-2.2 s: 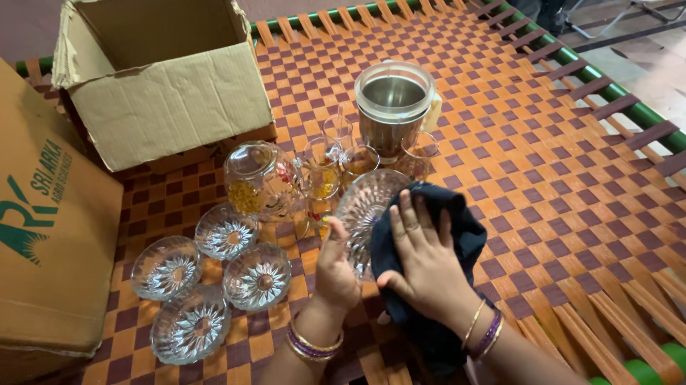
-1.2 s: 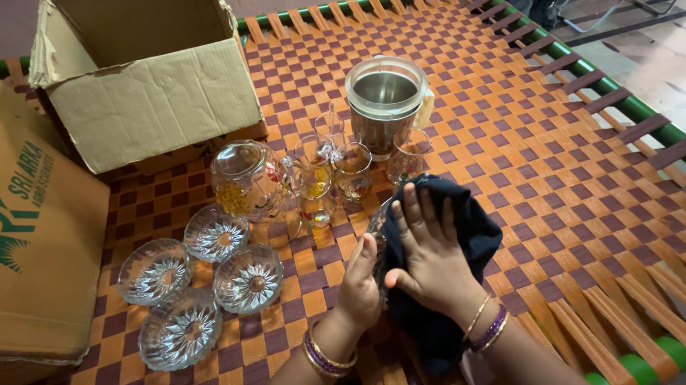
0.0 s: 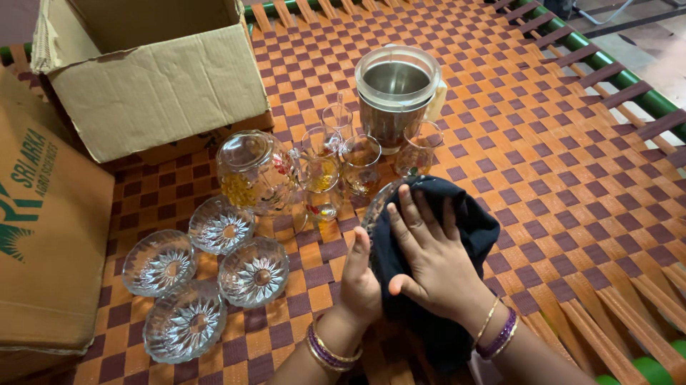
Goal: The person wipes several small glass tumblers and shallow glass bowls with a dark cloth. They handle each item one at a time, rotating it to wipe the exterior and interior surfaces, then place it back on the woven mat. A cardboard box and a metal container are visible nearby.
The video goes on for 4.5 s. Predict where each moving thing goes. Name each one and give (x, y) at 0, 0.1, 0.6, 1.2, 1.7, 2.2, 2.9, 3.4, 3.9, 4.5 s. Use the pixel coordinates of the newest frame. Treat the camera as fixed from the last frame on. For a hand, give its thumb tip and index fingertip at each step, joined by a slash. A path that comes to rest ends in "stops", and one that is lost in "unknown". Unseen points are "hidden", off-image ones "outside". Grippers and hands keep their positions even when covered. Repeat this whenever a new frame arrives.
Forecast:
clear cut-glass plate: (399, 227) (395, 224) (385, 217) (387, 221) (388, 220) (384, 221) (404, 235) (396, 231) (362, 210) (391, 229)
left hand: (354, 226)/(400, 201) (345, 223)/(396, 200) (332, 219)/(376, 201) (340, 229)/(375, 209) (345, 234)/(365, 209) (334, 220)/(372, 204) (367, 227)/(407, 209) (370, 226)/(396, 196) (312, 217)/(344, 197) (329, 219)/(392, 216)
right hand: (385, 286)/(392, 205) (383, 285)/(392, 204) (380, 278)/(393, 201) (376, 294)/(385, 210) (378, 299)/(384, 213) (373, 301)/(380, 215) (380, 308)/(380, 221) (390, 262)/(415, 191) (367, 308)/(379, 220) (362, 344)/(362, 243)

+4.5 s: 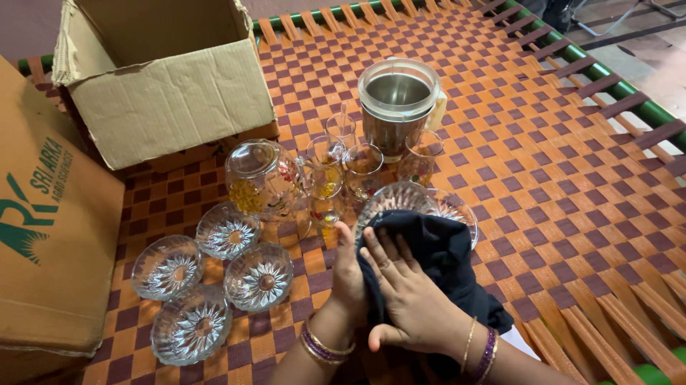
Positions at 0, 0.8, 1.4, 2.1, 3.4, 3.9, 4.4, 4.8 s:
clear cut-glass plate: (392, 233) (403, 239) (361, 212) (389, 227) (405, 235) (382, 224) (359, 212) (359, 212)
dark cloth: (435, 282) (448, 269) (430, 279) (431, 272) (439, 272) (436, 274) (430, 279) (426, 285)
left hand: (332, 223)/(393, 220) (365, 223)/(408, 206) (310, 216)/(341, 192) (346, 223)/(377, 209) (369, 226)/(401, 207) (344, 223)/(371, 207) (323, 221)/(339, 196) (322, 222)/(338, 201)
right hand: (365, 346)/(364, 247) (395, 266)/(419, 194) (367, 309)/(375, 227) (380, 292)/(387, 215) (387, 285)/(399, 207) (380, 280)/(397, 210) (369, 304)/(377, 227) (374, 343)/(358, 250)

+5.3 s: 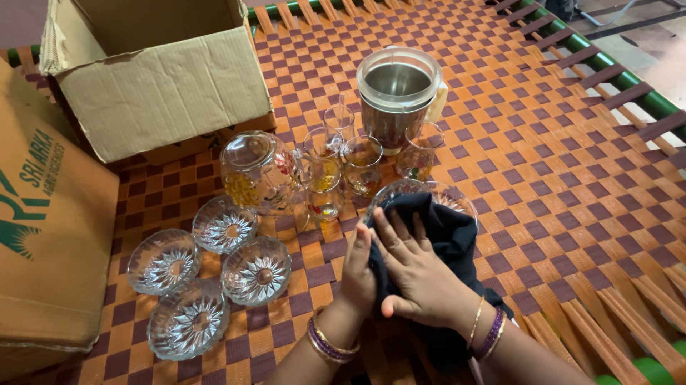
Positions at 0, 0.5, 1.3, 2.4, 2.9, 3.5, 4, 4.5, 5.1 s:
clear cut-glass plate: (399, 229) (403, 231) (332, 198) (533, 167) (506, 183) (502, 185) (494, 185) stops
clear cut-glass plate: (441, 216) (441, 216) (441, 216) (441, 216) (441, 216) (441, 216) (426, 211) (394, 231) (356, 220)
dark cloth: (435, 274) (442, 266) (433, 284) (426, 290) (427, 297) (424, 304) (427, 324) (427, 324) (424, 311)
left hand: (356, 225)/(396, 206) (364, 225)/(394, 201) (284, 221)/(309, 184) (429, 273)/(429, 242) (426, 278)/(424, 261) (415, 286)/(412, 246) (415, 263)/(416, 241) (398, 269)/(418, 235) (372, 233)/(383, 217)
right hand: (378, 311)/(371, 227) (387, 270)/(403, 197) (369, 294)/(379, 228) (559, 182)/(565, 176) (514, 194)/(520, 188) (508, 195)/(540, 194) (455, 219)/(472, 194) (439, 215)/(438, 202) (377, 353)/(348, 325)

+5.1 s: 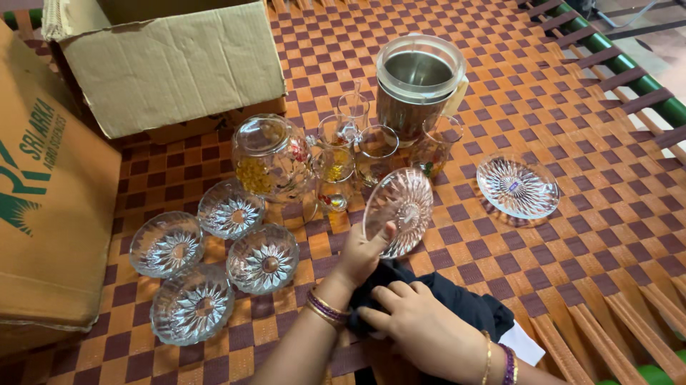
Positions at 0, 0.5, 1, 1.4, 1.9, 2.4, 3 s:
clear cut-glass plate: (398, 213) (409, 224) (405, 223) (392, 227) (390, 226) (398, 226) (397, 223)
dark cloth: (439, 308) (448, 318) (424, 307) (427, 298) (431, 294) (424, 303) (419, 306)
left hand: (392, 225)/(403, 210) (376, 209)/(407, 210) (352, 206)/(385, 204) (353, 203)/(391, 201) (350, 201)/(395, 204) (351, 202)/(390, 204) (363, 201)/(386, 207)
right hand: (392, 346)/(363, 317) (454, 296)/(443, 270) (379, 251)/(365, 224) (400, 227)/(401, 193) (406, 218)/(408, 187) (385, 256)/(378, 219) (384, 278)/(380, 238)

